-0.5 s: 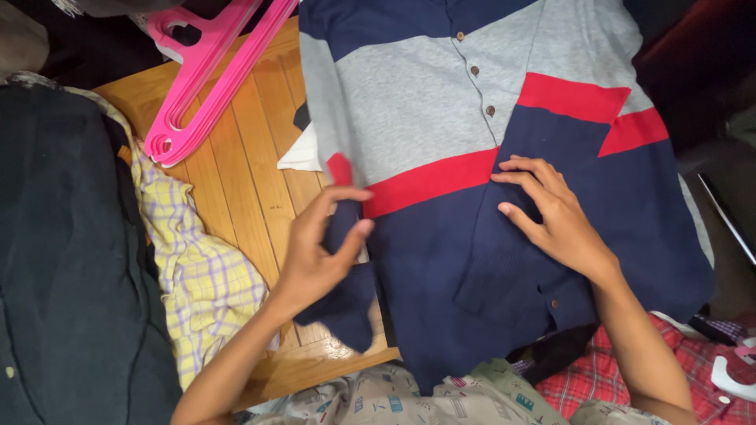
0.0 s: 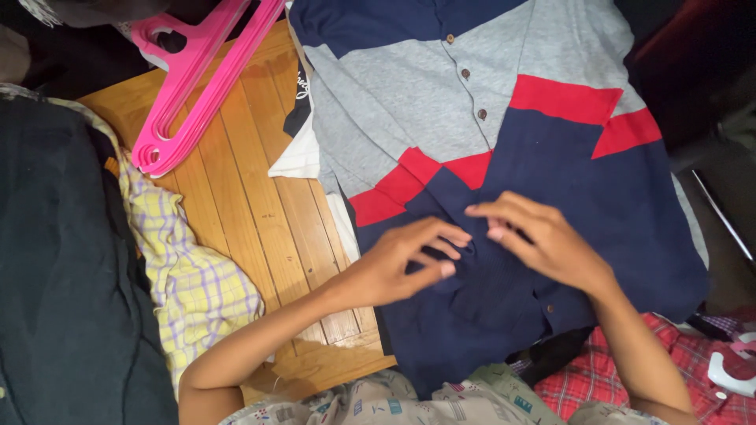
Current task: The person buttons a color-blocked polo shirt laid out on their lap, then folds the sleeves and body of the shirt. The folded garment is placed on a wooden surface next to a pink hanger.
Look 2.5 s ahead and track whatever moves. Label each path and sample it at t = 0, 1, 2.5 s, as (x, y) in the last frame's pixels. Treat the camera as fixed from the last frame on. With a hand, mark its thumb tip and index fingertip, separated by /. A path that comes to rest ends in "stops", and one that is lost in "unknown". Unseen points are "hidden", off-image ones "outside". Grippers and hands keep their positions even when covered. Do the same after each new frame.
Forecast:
navy, gray and red polo shirt: (490, 181) (489, 176) (492, 163)
left hand: (454, 269)/(469, 235) (366, 73)/(332, 37) (324, 13)/(301, 12)
right hand: (489, 230)/(470, 212) (495, 218)/(483, 238) (538, 118)/(532, 84)

